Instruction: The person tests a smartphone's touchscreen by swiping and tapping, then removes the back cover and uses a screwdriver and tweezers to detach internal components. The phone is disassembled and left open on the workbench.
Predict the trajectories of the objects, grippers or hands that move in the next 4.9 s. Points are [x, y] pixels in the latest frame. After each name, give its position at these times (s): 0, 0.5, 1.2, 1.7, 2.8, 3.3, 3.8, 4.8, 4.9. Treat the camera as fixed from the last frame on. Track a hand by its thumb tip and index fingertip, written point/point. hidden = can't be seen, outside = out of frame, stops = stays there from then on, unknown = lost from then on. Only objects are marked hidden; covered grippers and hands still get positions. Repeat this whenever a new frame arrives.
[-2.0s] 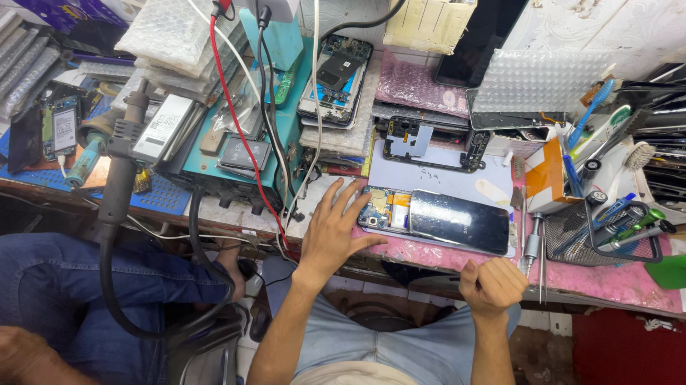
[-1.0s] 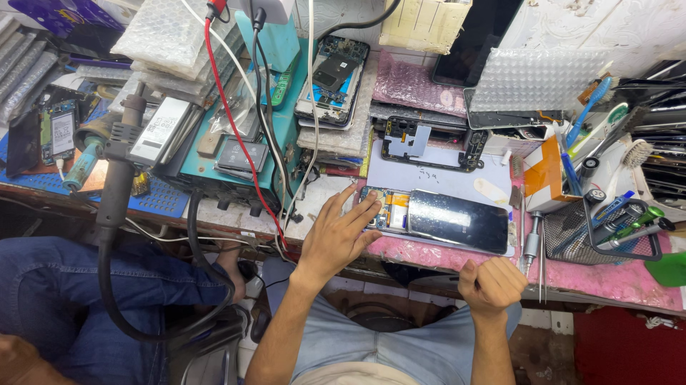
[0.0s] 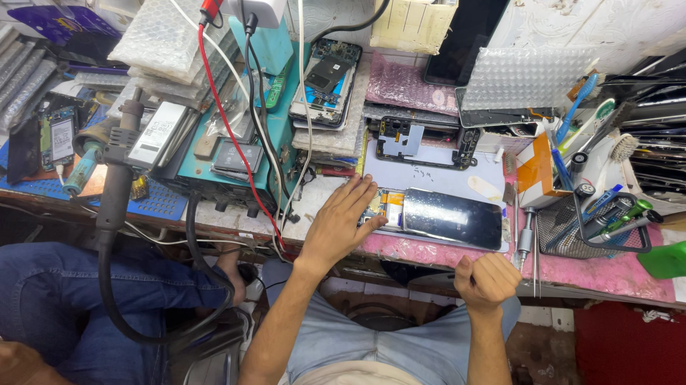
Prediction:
left hand: [385, 221]/[373, 184] [388, 237]/[376, 186] [373, 230]/[363, 178] [371, 225]/[362, 181] [357, 204]/[359, 191] [373, 226]/[367, 194] [376, 231]/[371, 195] [381, 235]/[374, 191] [383, 236]/[373, 189]
right hand: [467, 251]/[476, 278] [469, 252]/[476, 278] [466, 251]/[475, 278] [466, 250]/[474, 277] [466, 250]/[474, 277] [469, 254]/[477, 278] [474, 250]/[502, 243] [456, 243]/[492, 230] [461, 246]/[497, 236]

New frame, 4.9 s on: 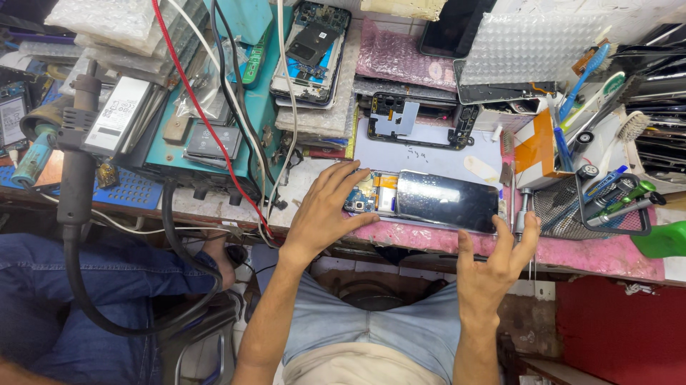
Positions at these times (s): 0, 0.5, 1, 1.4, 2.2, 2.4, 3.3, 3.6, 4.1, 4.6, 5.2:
left hand: [376, 221]/[364, 171] [376, 221]/[364, 169] [397, 228]/[397, 169] [409, 224]/[416, 167] [407, 225]/[422, 172] stops
right hand: [457, 230]/[494, 218] [439, 239]/[475, 222] [446, 244]/[474, 229] [455, 244]/[485, 229] [449, 225]/[496, 203] [425, 235]/[456, 203] [387, 248]/[412, 213] [427, 233]/[453, 209] [386, 257]/[405, 228] [444, 230]/[493, 208] [441, 229]/[492, 206]

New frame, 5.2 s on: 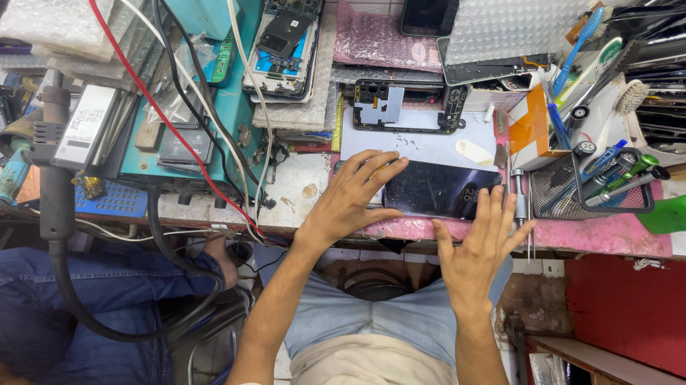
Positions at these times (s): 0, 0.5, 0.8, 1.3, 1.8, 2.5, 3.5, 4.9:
right hand: [434, 218]/[486, 191] [438, 225]/[484, 201] [395, 253]/[425, 221] [442, 235]/[480, 218] [440, 236]/[479, 222] [416, 242]/[456, 221] [396, 246]/[430, 220] [453, 235]/[486, 220]

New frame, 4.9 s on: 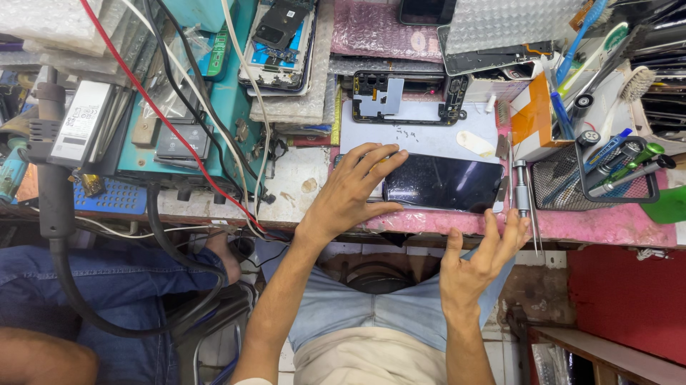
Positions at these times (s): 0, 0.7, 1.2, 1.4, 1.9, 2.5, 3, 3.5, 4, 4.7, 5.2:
right hand: [453, 226]/[486, 211] [391, 238]/[421, 207] [377, 232]/[413, 194] [382, 228]/[420, 195] [391, 227]/[422, 199] [393, 222]/[425, 192] [389, 217]/[420, 184] [388, 213]/[427, 179] [387, 214]/[422, 182] [401, 216]/[440, 184] [444, 210]/[466, 198]

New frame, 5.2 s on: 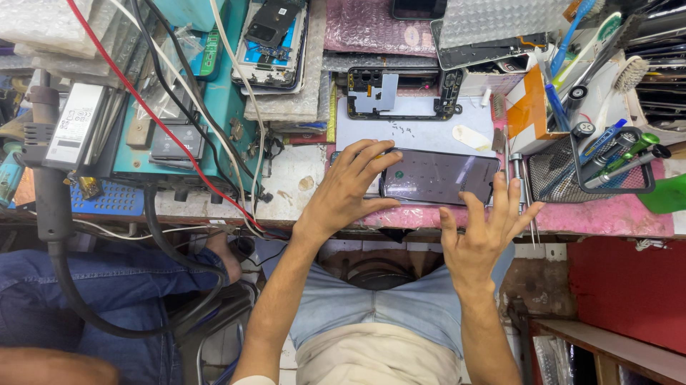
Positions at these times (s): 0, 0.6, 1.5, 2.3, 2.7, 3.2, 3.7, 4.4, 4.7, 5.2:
right hand: [440, 205]/[462, 192] [460, 193]/[496, 170] [415, 200]/[443, 167] [365, 227]/[389, 186] [369, 217]/[391, 173] [458, 214]/[480, 196] [446, 216]/[479, 189] [448, 220]/[478, 197] [370, 237]/[398, 191] [430, 215]/[481, 189]

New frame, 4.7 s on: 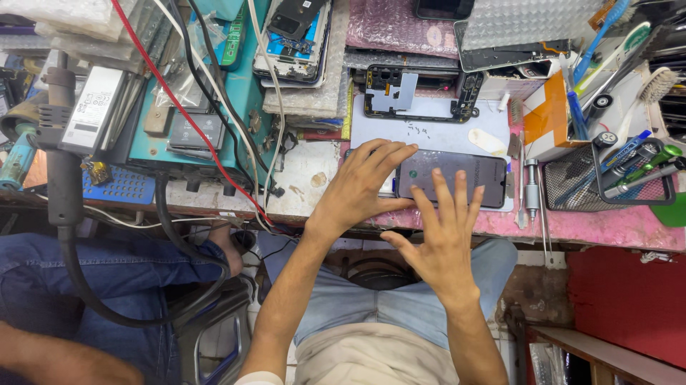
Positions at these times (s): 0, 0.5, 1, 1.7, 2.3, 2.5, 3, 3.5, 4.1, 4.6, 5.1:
right hand: [383, 234]/[414, 189] [446, 215]/[499, 192] [424, 227]/[475, 198] [438, 219]/[481, 198] [418, 206]/[449, 176] [421, 220]/[446, 199] [425, 206]/[465, 174] [429, 219]/[453, 202] [418, 203]/[461, 166] [381, 230]/[406, 189] [445, 228]/[470, 214]

